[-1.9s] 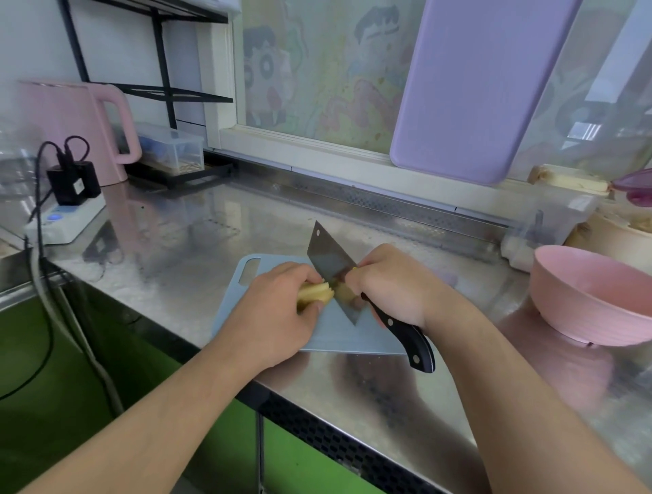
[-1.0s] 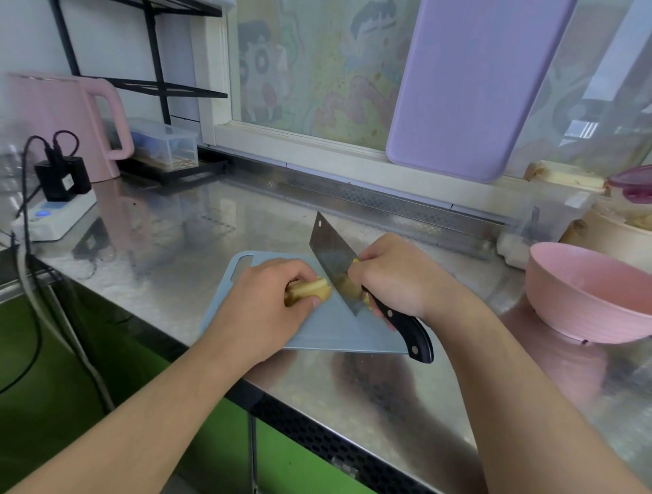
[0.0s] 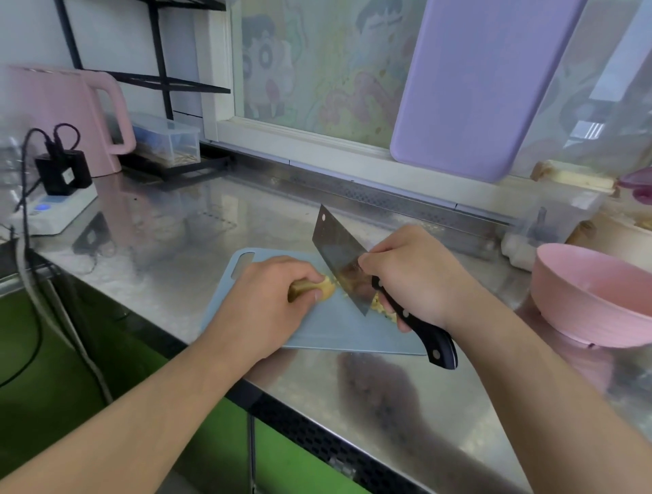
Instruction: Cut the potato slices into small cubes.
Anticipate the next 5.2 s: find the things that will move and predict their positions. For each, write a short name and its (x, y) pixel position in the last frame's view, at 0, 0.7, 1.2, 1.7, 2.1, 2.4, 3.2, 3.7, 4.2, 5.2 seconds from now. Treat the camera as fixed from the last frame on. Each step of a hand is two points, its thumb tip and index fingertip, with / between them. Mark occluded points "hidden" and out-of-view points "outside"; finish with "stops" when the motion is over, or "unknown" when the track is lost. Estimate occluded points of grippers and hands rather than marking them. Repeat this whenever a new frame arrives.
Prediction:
cleaver with black handle: (349, 266) (335, 273) (339, 262) (339, 276) (337, 265) (336, 265) (337, 264) (334, 273) (330, 273) (335, 280)
left hand: (318, 289)/(323, 280) (318, 290)/(321, 283) (316, 289)/(321, 282) (318, 289)/(321, 283) (317, 289)/(321, 284) (318, 290)/(320, 285) (318, 290)/(320, 285) (319, 290)/(318, 287) (318, 288)/(320, 285) (315, 290)/(311, 292)
right hand: (376, 268)/(391, 288) (357, 274)/(359, 286) (364, 270)/(373, 285) (356, 270)/(355, 288) (362, 273)/(374, 287) (363, 272)/(371, 289) (365, 273)/(379, 287) (354, 270)/(357, 289) (356, 280)/(361, 295) (352, 269)/(357, 289)

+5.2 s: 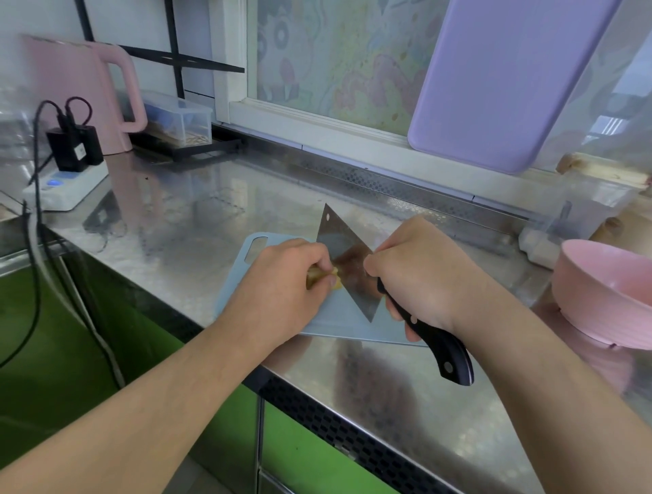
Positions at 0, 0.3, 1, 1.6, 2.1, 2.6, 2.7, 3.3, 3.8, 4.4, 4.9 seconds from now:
cleaver with black handle: (354, 268) (348, 270) (353, 253) (352, 269) (347, 260) (349, 254) (350, 254) (348, 273) (347, 252) (345, 267) (339, 268)
right hand: (372, 257)/(377, 278) (376, 275)/(376, 282) (383, 263)/(397, 280) (378, 266)/(379, 281) (374, 266)/(379, 281) (377, 262)/(390, 282) (381, 263)/(392, 282) (379, 278)/(379, 282) (372, 259)/(377, 270) (376, 277)/(379, 283) (364, 277)/(369, 286)

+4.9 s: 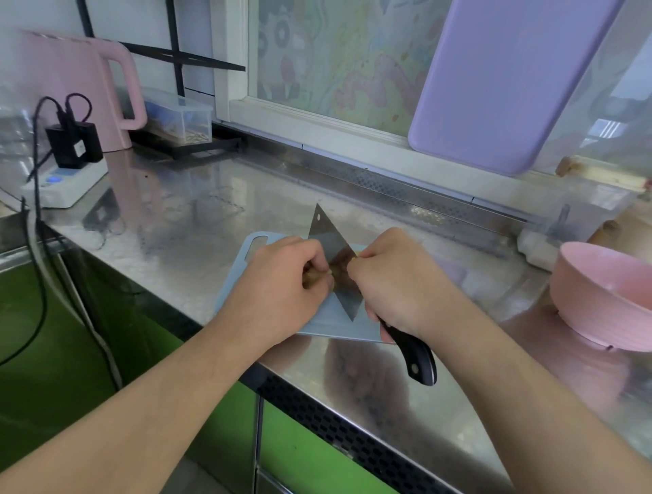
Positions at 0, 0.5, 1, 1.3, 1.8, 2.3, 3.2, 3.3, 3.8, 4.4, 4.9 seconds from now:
cleaver with black handle: (339, 268) (347, 257) (345, 262) (344, 267) (343, 274) (350, 273) (352, 262) (352, 262) (347, 268) (344, 270) (349, 259)
right hand: (365, 278)/(369, 287) (373, 262)/(378, 278) (377, 270)/(385, 283) (376, 279)/(379, 281) (372, 285)/(373, 286) (378, 282)/(383, 289) (385, 270)/(390, 290) (385, 271)/(388, 290) (370, 271)/(373, 279) (374, 276)/(384, 288) (380, 271)/(393, 288)

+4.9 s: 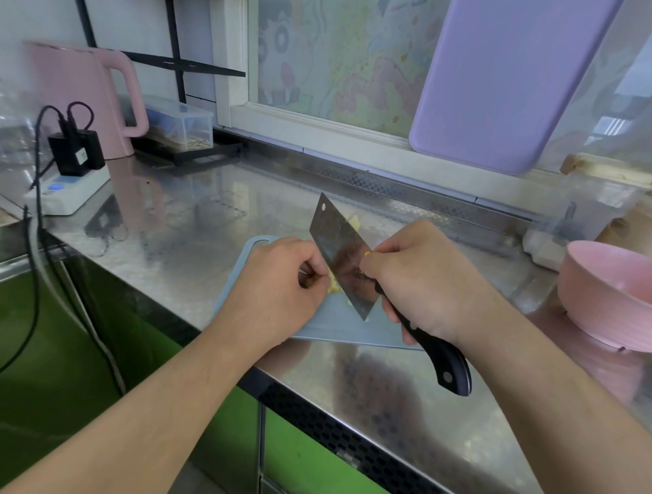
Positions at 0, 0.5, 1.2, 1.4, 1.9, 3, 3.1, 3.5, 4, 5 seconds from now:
cleaver with black handle: (349, 262) (347, 268) (345, 274) (341, 276) (344, 274) (347, 264) (346, 266) (346, 273) (345, 286) (344, 267)
bunch of potato strips: (312, 279) (312, 279) (311, 278) (311, 278) (317, 280) stops
right hand: (381, 273)/(395, 290) (379, 277)/(390, 288) (376, 281)/(383, 286) (371, 282)/(373, 287) (373, 285)/(374, 298) (379, 273)/(388, 294) (379, 276)/(387, 294) (382, 286)/(386, 294) (357, 269)/(371, 292) (379, 276)/(384, 295)

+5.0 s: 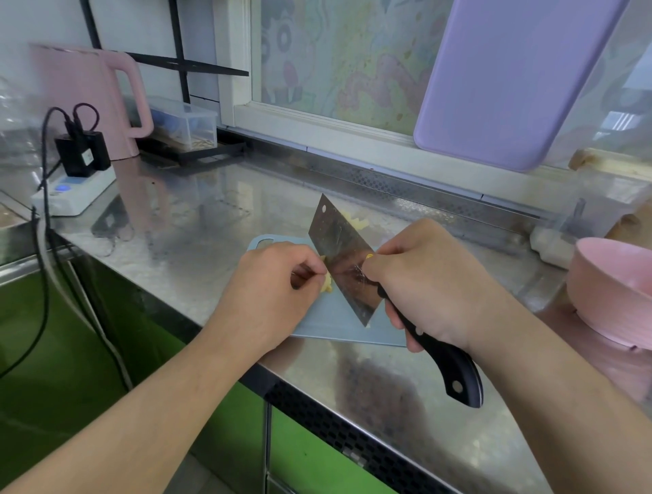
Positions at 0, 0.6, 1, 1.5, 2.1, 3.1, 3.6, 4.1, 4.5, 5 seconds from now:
cleaver with black handle: (349, 266) (347, 271) (345, 279) (345, 284) (351, 279) (344, 274) (344, 279) (344, 286) (346, 270) (339, 275)
bunch of potato strips: (325, 283) (324, 285) (322, 286) (321, 282) (312, 284) (315, 284) stops
left hand: (319, 277)/(327, 278) (318, 278)/(324, 281) (316, 279)/(324, 281) (322, 282)/(325, 279) (323, 284)/(321, 279) (315, 280)/(314, 280) stops
right hand: (385, 275)/(391, 293) (380, 276)/(393, 293) (377, 281)/(385, 290) (363, 275)/(372, 293) (386, 284)/(393, 297) (385, 285)/(391, 301) (373, 280)/(385, 289) (375, 286)/(386, 300) (379, 274)/(391, 295) (369, 277)/(380, 296)

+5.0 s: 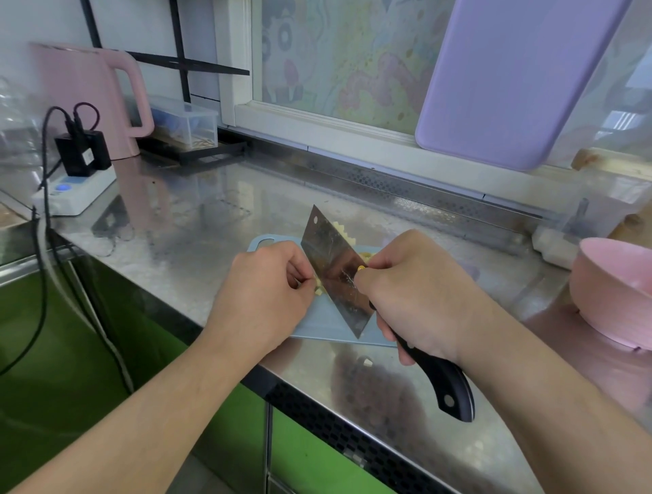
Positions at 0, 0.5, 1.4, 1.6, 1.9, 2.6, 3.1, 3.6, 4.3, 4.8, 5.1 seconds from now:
cleaver with black handle: (341, 276) (335, 278) (368, 264) (371, 259) (372, 250) (372, 280) (377, 276) (377, 275) (386, 276) (390, 272) (390, 270)
bunch of potato strips: (317, 288) (317, 286) (332, 279) stops
left hand: (311, 279)/(311, 283) (310, 281)/(313, 280) (325, 278)/(342, 248) (323, 275)/(341, 268) (311, 266)/(325, 257) (355, 267)/(357, 263) (390, 261)/(385, 262) (395, 228)/(381, 236) (387, 237)/(372, 273) (413, 243)/(404, 279) (406, 222)/(386, 265)
right hand: (371, 277)/(382, 297) (369, 289)/(371, 289) (395, 270)/(412, 293) (403, 273)/(424, 295) (396, 257)/(432, 280) (390, 289)/(405, 289) (381, 298)/(422, 289) (394, 294)/(442, 285) (407, 293)/(444, 283) (407, 290)/(451, 279) (407, 290)/(451, 278)

